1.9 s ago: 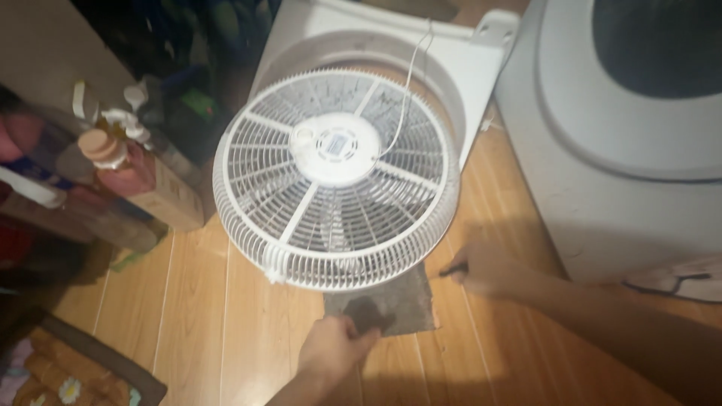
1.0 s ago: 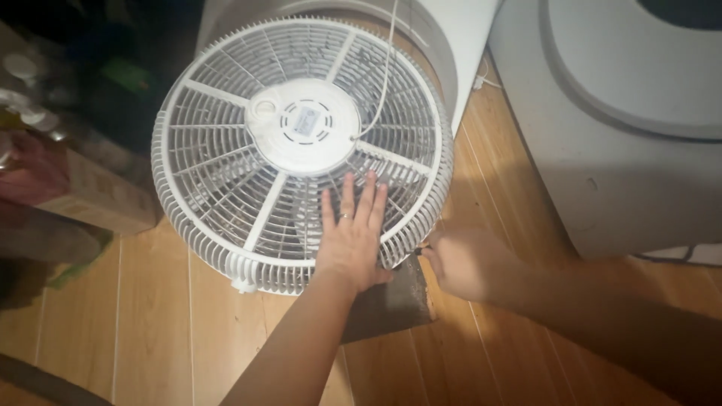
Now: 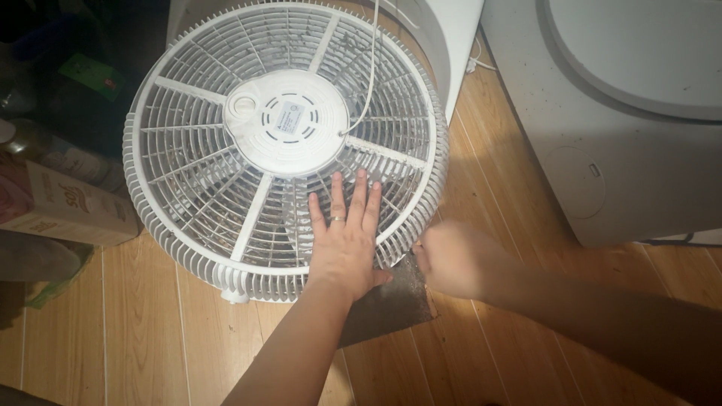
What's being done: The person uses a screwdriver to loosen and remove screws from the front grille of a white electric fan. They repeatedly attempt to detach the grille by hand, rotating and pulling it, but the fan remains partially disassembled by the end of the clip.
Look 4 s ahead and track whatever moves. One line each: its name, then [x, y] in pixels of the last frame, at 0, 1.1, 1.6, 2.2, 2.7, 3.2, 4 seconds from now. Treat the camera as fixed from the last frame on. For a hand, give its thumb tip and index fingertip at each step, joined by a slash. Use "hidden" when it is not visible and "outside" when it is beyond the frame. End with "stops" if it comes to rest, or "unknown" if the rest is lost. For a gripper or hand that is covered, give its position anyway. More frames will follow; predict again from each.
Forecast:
right hand: [419, 250]/[433, 260] [424, 261]/[431, 256] [433, 258]/[446, 265] [427, 256]/[441, 260] [420, 252]/[409, 247] [423, 254]/[438, 259] [416, 242]/[423, 250]

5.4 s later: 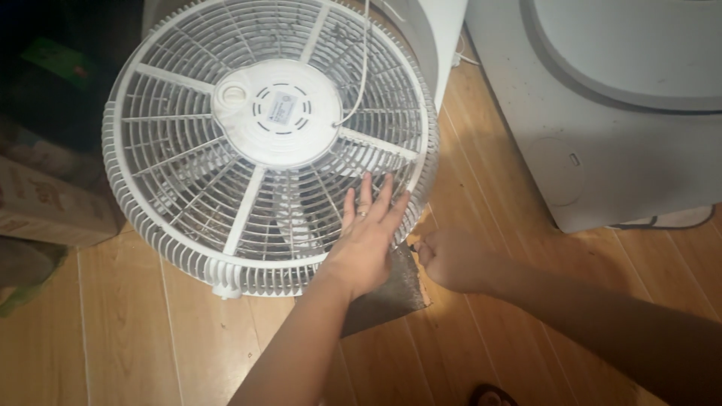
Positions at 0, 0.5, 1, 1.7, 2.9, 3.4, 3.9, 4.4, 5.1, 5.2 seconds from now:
white electric fan head with grille: [271, 140] [271, 140] [271, 140] [271, 140] [283, 135] [281, 147] [265, 194] [228, 184] [247, 179] [247, 179]
black-handled screwdriver: [414, 247] [413, 244] hidden hidden hidden [361, 274] [325, 260] [268, 311] [233, 310] [229, 316]
left hand: [374, 250]/[405, 190] [382, 253]/[407, 189] [361, 248]/[380, 218] [378, 271]/[387, 227] [396, 257]/[393, 238] [355, 297]/[358, 281] [246, 341]/[232, 330] [214, 289]/[233, 279] [228, 289]/[225, 272] [226, 289]/[224, 272]
right hand: [420, 246]/[429, 259] [414, 248]/[424, 256] [409, 250]/[409, 249] [400, 255]/[407, 252] [391, 249]/[396, 235] [365, 268]/[362, 269] [323, 265]/[323, 260] [270, 319]/[265, 300] [229, 314]/[228, 308] [223, 322]/[222, 314]

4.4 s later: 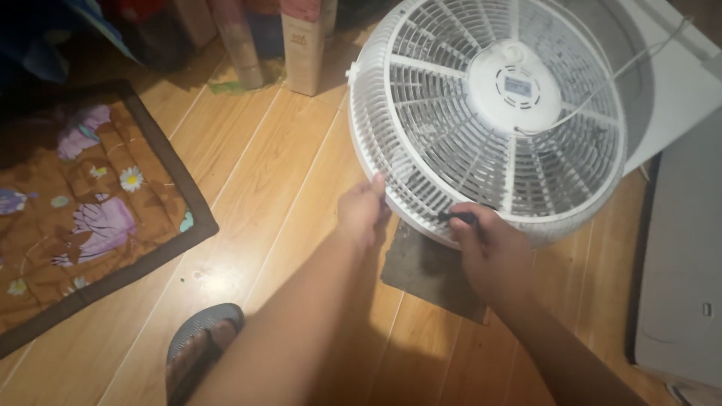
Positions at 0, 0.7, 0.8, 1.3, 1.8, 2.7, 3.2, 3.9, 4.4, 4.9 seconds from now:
white electric fan head with grille: [489, 118] [492, 127] [493, 128] [489, 124] [461, 106] [446, 100] [455, 100] stops
black-handled screwdriver: [457, 217] [429, 195] [427, 196] [419, 201] hidden hidden hidden hidden hidden hidden
left hand: [381, 178]/[392, 184] [384, 187]/[382, 176] [383, 186]/[382, 175] [371, 198]/[372, 186] [406, 215]/[412, 206] [416, 220]/[419, 211] [415, 219]/[417, 210] [416, 213]/[410, 217] [417, 218]/[415, 216] [420, 221]/[429, 205]
right hand: [457, 222]/[458, 209] [426, 195]/[425, 191] [421, 196]/[421, 191] [410, 206]/[424, 203] [423, 217]/[427, 222] [430, 237]/[440, 242] [426, 234]/[428, 232] [422, 226]/[422, 216] [431, 236]/[424, 240] [434, 228]/[440, 223]

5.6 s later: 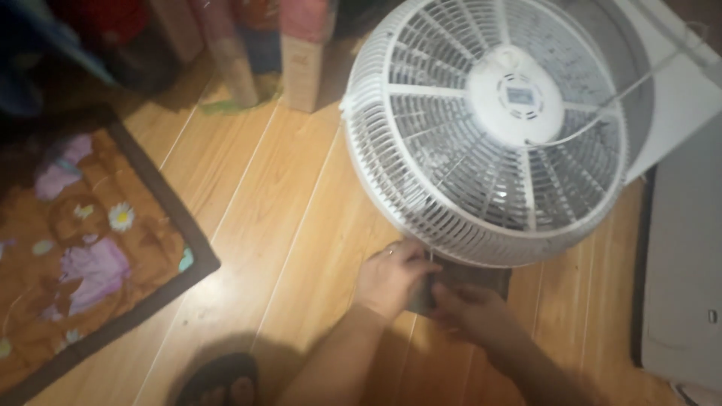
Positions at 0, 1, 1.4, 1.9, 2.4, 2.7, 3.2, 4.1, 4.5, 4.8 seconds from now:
white electric fan head with grille: [486, 127] [486, 127] [486, 135] [491, 132] [479, 129] [466, 131] [450, 126] [449, 128] [451, 127] [445, 124]
black-handled screwdriver: [432, 283] [524, 234] [489, 247] [464, 249] [444, 244] hidden hidden hidden hidden [450, 242]
left hand: [423, 278]/[436, 271] [419, 266]/[414, 264] [434, 239]/[424, 253] [305, 207]/[289, 182] [406, 239]/[405, 226] [408, 244]/[398, 223] [411, 248]/[384, 215] [413, 243]/[390, 224] [414, 242]/[392, 225] [408, 244]/[404, 231]
right hand: [443, 290]/[439, 303] [523, 246]/[522, 229] [504, 246]/[497, 239] [463, 252]/[461, 243] [445, 248]/[454, 250] [462, 257]/[469, 261] [452, 268]/[460, 270] [458, 271]/[457, 262] [455, 265]/[449, 254] [440, 248]/[454, 253]

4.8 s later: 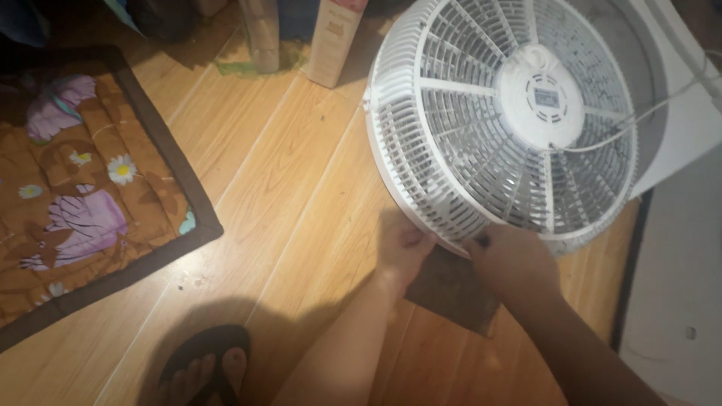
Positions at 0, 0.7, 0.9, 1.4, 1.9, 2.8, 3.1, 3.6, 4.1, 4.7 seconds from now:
white electric fan head with grille: [503, 122] [503, 118] [503, 123] [508, 123] [518, 130] [506, 122] [512, 125] [505, 124] [514, 124] [511, 129]
left hand: [434, 237]/[431, 224] [434, 236]/[416, 227] [433, 237]/[416, 228] [437, 237]/[418, 229] [441, 236]/[421, 226] [440, 239]/[421, 228] [441, 239]/[422, 228] [443, 237]/[422, 225] [445, 240]/[425, 231] [443, 237]/[438, 240]
right hand: [471, 246]/[481, 252] [478, 264]/[478, 265] [482, 263]/[484, 262] [483, 266]/[482, 259] [471, 249]/[486, 263] [488, 266]/[487, 266] [488, 264]/[487, 260] [494, 256]/[496, 275] [491, 264]/[492, 270] [477, 260]/[480, 256]

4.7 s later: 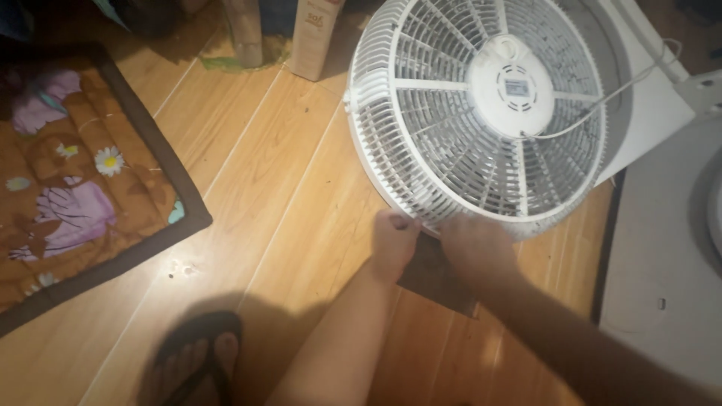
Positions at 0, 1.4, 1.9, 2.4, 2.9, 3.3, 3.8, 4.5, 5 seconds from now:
white electric fan head with grille: [478, 108] [484, 111] [491, 110] [487, 109] [489, 117] [490, 117] [511, 124] [547, 157] [566, 152]
black-handled screwdriver: hidden hidden hidden hidden [477, 233] [490, 194] [494, 191] [565, 199] [611, 182]
left hand: [422, 220]/[417, 223] [417, 219]/[405, 212] [419, 218]/[404, 211] [418, 212]/[405, 209] [412, 206]/[411, 203] [414, 194]/[412, 186] [408, 178]/[411, 178] [449, 134]/[440, 210] [463, 145]/[440, 211]
right hand: [454, 239]/[457, 235] [461, 239]/[461, 241] [466, 245]/[458, 234] [451, 230]/[445, 223] [482, 238]/[475, 228] [510, 189]/[507, 188] [518, 182]/[500, 185] [590, 201]/[607, 195] [627, 201]/[614, 186]

